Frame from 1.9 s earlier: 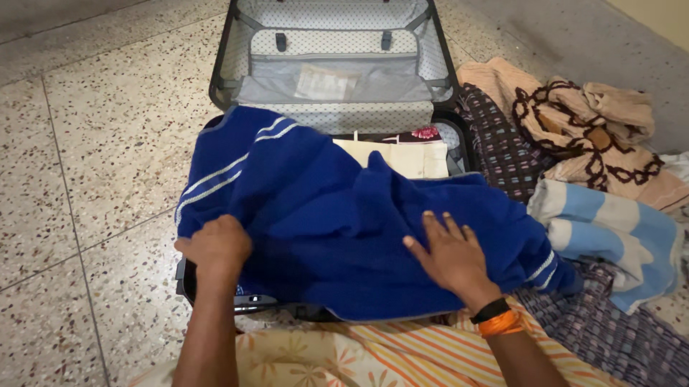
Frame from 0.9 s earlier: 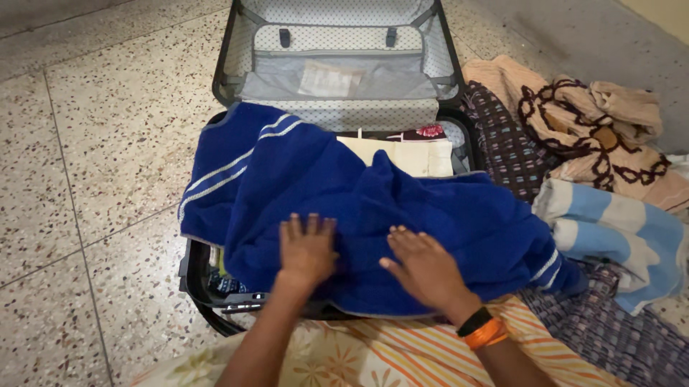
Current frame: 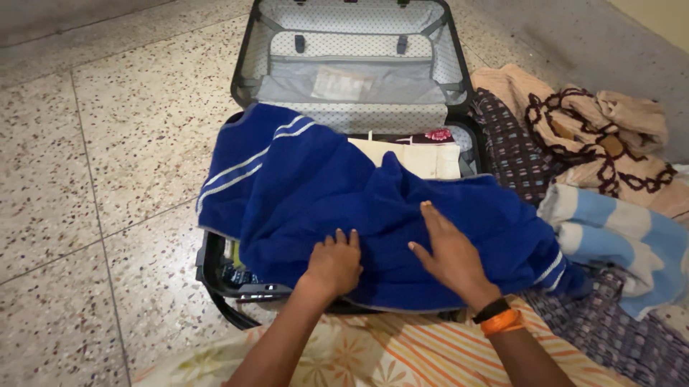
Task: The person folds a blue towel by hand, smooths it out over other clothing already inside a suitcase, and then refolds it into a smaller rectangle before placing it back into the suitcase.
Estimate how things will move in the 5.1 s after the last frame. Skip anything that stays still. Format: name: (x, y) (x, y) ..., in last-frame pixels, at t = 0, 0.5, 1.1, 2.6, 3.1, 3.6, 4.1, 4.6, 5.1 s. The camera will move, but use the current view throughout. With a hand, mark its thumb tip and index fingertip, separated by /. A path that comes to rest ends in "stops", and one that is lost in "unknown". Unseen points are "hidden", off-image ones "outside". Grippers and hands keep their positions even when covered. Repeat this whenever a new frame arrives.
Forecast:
dark blue towel with white stripes: (371, 217) (360, 220) (368, 221) (373, 219) (364, 202) (366, 195) (376, 208) (371, 180) (365, 189)
left hand: (358, 269)/(351, 229) (346, 257)/(363, 231) (354, 241)/(360, 206) (361, 188)/(372, 198) (394, 239)/(384, 223) (388, 216)/(386, 207) (373, 224)/(356, 232) (336, 162)/(324, 127) (272, 219)/(257, 209)
right hand: (414, 242)/(423, 210) (383, 257)/(388, 240) (407, 239)/(418, 241) (359, 284)/(374, 269) (382, 252)/(383, 242) (397, 240)/(406, 230) (390, 282)/(412, 285) (442, 202)/(465, 160) (421, 282)/(437, 270)

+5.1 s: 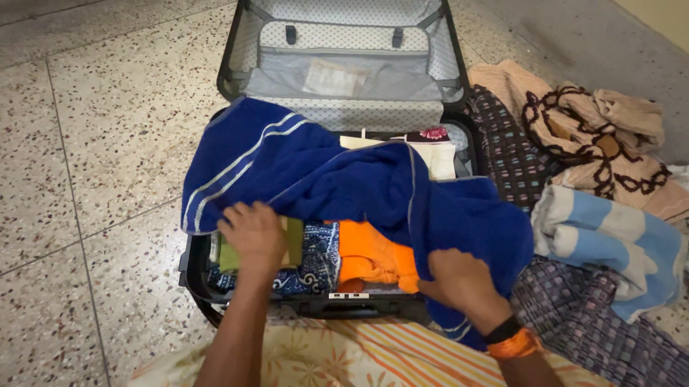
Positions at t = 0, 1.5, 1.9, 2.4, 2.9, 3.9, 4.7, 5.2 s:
dark blue towel with white stripes: (366, 188) (375, 204) (374, 205) (379, 206) (393, 203) (389, 204) (391, 212) (389, 211)
left hand: (270, 218)/(254, 207) (356, 280)/(339, 271) (357, 276)/(355, 266) (365, 268)/(367, 260) (371, 243)/(374, 214) (374, 249)/(365, 248) (377, 267)/(377, 264) (382, 269)/(380, 262)
right hand: (421, 285)/(438, 273) (403, 311)/(404, 273) (419, 301)/(412, 280) (413, 285)/(394, 275) (360, 288)/(375, 282) (423, 251)/(432, 238) (387, 274)/(396, 262) (389, 282)/(392, 264)

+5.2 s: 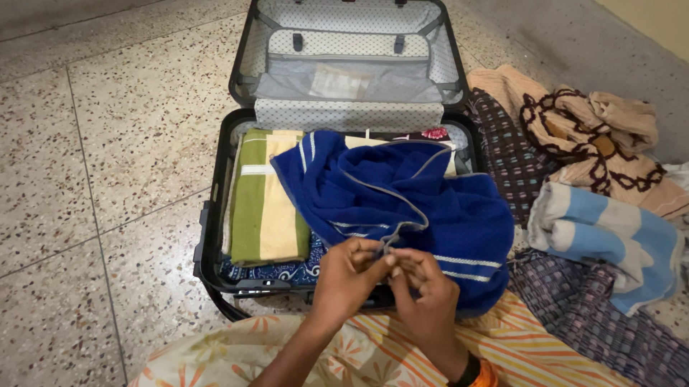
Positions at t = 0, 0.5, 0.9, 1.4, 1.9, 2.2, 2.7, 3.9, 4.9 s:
dark blue towel with white stripes: (393, 202) (394, 204) (393, 204) (393, 204) (391, 202) (389, 202) (391, 210) (374, 224) (380, 222)
left hand: (387, 256)/(385, 251) (376, 262)/(379, 253) (374, 270)/(377, 258) (367, 257)/(373, 244) (371, 259)/(380, 250) (370, 298)/(383, 276) (327, 239)/(332, 228) (326, 279)/(320, 264) (283, 216)/(284, 208)
right hand: (394, 268)/(396, 252) (401, 263)/(395, 238) (404, 276)/(404, 255) (385, 293)/(390, 279) (422, 259)/(429, 246) (422, 271)/(411, 254) (388, 279)/(399, 263) (394, 214)/(382, 207) (411, 173)/(404, 161)

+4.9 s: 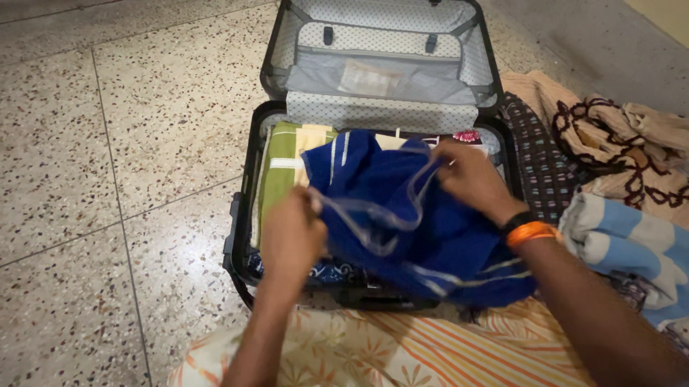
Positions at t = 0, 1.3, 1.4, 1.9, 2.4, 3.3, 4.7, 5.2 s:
dark blue towel with white stripes: (409, 220) (434, 205) (434, 206) (434, 208) (433, 202) (429, 201) (424, 202) (425, 205)
left hand: (313, 209)/(314, 201) (353, 196)/(358, 194) (365, 202)/(368, 199) (368, 203)/(369, 197) (351, 200)/(355, 189) (352, 200)/(367, 196) (368, 230)/(383, 216) (372, 244)/(369, 239)
right hand: (441, 171)/(434, 159) (409, 280)/(409, 258) (404, 281)/(406, 257) (415, 261)/(420, 251) (428, 245)/(435, 231) (434, 247)/(427, 233) (427, 250)/(431, 232) (421, 258)/(419, 244)

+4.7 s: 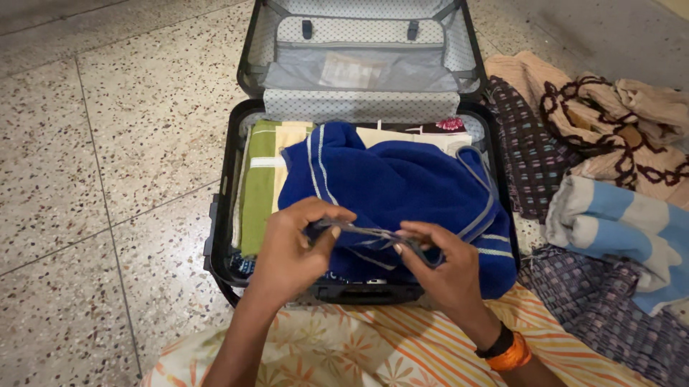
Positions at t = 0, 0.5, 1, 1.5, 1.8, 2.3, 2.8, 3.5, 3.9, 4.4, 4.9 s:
left hand: (334, 230)/(349, 216) (341, 244)/(339, 239) (370, 258)/(373, 252) (345, 244)/(360, 228) (340, 248)/(362, 228) (345, 254)/(363, 240) (358, 255)/(365, 236) (361, 250)/(372, 242) (357, 253)/(374, 237) (358, 260)/(382, 241) (353, 269)/(384, 249)
right hand: (400, 248)/(404, 229) (393, 256)/(392, 242) (392, 257)/(395, 244) (403, 246)/(408, 228) (407, 248)/(411, 235) (418, 240)/(416, 233) (411, 243)/(414, 236) (419, 240)/(426, 226) (434, 231)/(436, 224) (444, 237)/(425, 221) (435, 238)/(423, 226)

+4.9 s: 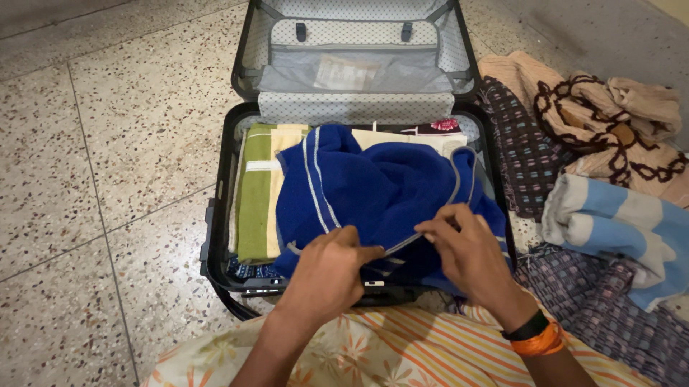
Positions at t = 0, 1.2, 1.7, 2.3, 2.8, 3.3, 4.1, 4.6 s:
left hand: (351, 271)/(381, 251) (361, 267)/(377, 254) (353, 275)/(368, 263) (343, 261)/(363, 245) (337, 265)/(358, 247) (343, 270)/(376, 255) (338, 274)/(372, 261) (337, 275)/(369, 256)
right hand: (431, 239)/(419, 227) (391, 263)/(396, 252) (424, 251)/(416, 233) (440, 243)/(443, 221) (436, 247)/(443, 238) (443, 249)/(442, 244) (431, 253)/(432, 243) (432, 247)/(435, 239)

